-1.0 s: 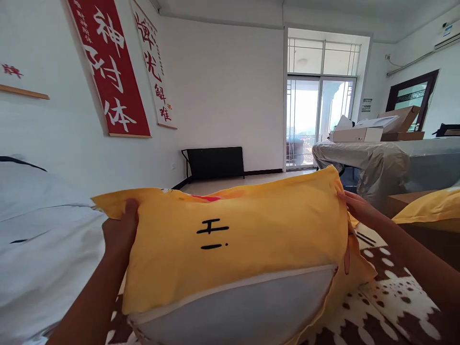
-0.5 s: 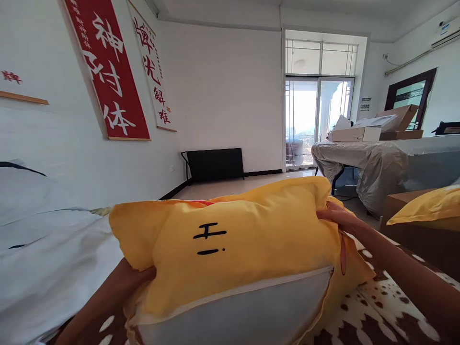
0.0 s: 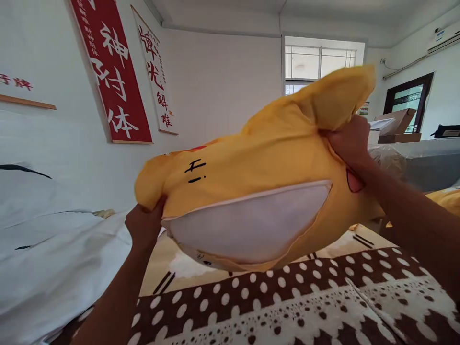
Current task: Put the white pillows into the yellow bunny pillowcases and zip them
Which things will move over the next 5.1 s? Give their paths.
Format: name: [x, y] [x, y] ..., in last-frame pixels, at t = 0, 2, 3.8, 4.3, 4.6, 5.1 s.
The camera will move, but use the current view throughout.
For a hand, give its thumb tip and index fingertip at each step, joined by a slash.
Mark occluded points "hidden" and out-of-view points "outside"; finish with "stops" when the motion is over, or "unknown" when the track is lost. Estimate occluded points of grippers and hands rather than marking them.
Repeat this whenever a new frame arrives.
yellow bunny pillowcase: [252, 172] [244, 152] [223, 231] [236, 239] [238, 232] [240, 234]
white pillow: [248, 222] [275, 212] [271, 292] [281, 293] [273, 274] [252, 260]

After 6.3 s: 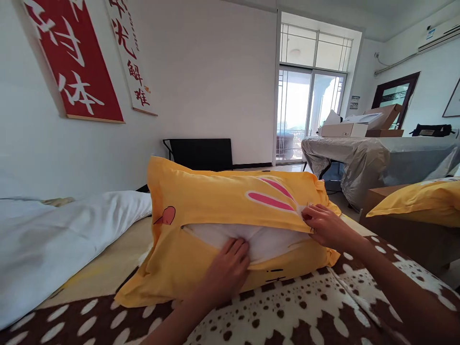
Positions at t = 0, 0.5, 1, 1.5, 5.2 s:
yellow bunny pillowcase: [226, 220] [222, 231] [236, 262] [236, 266] [221, 234]
white pillow: [248, 240] [237, 227] [207, 220] hidden hidden
left hand: [247, 265]/[246, 264] [245, 258]/[244, 266] [254, 224]/[253, 227] [253, 230]/[252, 219] [163, 272]/[182, 264]
right hand: [313, 227]/[309, 231] [267, 198]/[263, 198] [246, 206]/[252, 211] [266, 241]/[259, 243] [301, 181]/[300, 184]

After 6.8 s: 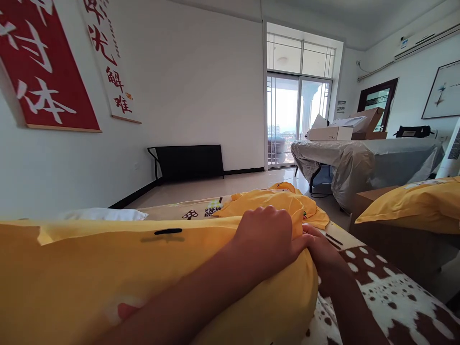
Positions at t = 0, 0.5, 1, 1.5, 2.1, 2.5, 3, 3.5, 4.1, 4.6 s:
yellow bunny pillowcase: [165, 278] [164, 276] [161, 269] [158, 272] [160, 270] [164, 272] [165, 270] [164, 273] [159, 274] [166, 279]
left hand: [308, 234]/[278, 241] [284, 216]/[291, 221] [293, 221]/[283, 226] [303, 222]/[283, 220] [293, 228]/[284, 230] [305, 211]/[278, 230] [297, 220]/[281, 235] [290, 222]/[309, 230] [302, 224]/[284, 232] [307, 213]/[302, 223]
right hand: [289, 232]/[289, 239] [298, 221]/[292, 219] [296, 232]/[288, 228] [285, 235]/[276, 221] [287, 235]/[290, 232] [297, 228]/[291, 229] [318, 215]/[312, 221] [295, 236]/[291, 229] [304, 218]/[295, 223] [310, 213]/[309, 220]

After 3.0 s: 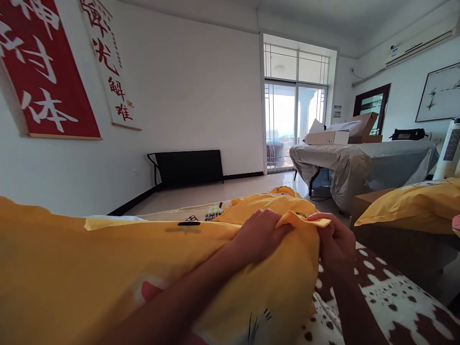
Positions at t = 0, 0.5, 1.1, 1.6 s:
yellow bunny pillowcase: [169, 273] [168, 276] [163, 277] [169, 283]
left hand: [295, 223]/[280, 238] [288, 224]/[306, 232] [300, 226]/[283, 235] [305, 215]/[300, 225]
right hand: [314, 218]/[309, 223] [293, 238]/[289, 232] [302, 221]/[294, 226] [308, 216]/[307, 222]

